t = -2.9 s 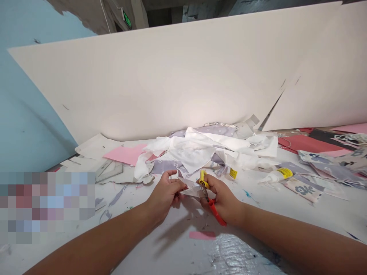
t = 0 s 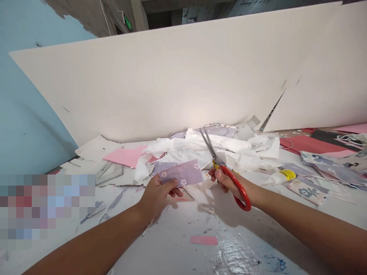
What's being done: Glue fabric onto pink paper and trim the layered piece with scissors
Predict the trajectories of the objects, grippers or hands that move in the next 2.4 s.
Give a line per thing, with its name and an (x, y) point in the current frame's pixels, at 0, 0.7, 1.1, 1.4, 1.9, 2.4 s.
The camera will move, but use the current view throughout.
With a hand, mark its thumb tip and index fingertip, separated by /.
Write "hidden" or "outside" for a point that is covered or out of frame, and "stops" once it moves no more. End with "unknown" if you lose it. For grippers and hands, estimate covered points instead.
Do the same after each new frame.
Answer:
red and yellow handled scissors: (221, 166) (215, 176) stops
right hand: (214, 171)/(214, 179) (212, 183)/(206, 188) (211, 183)/(205, 188) (210, 181)/(209, 191) (210, 179)/(215, 196) (210, 179)/(217, 196)

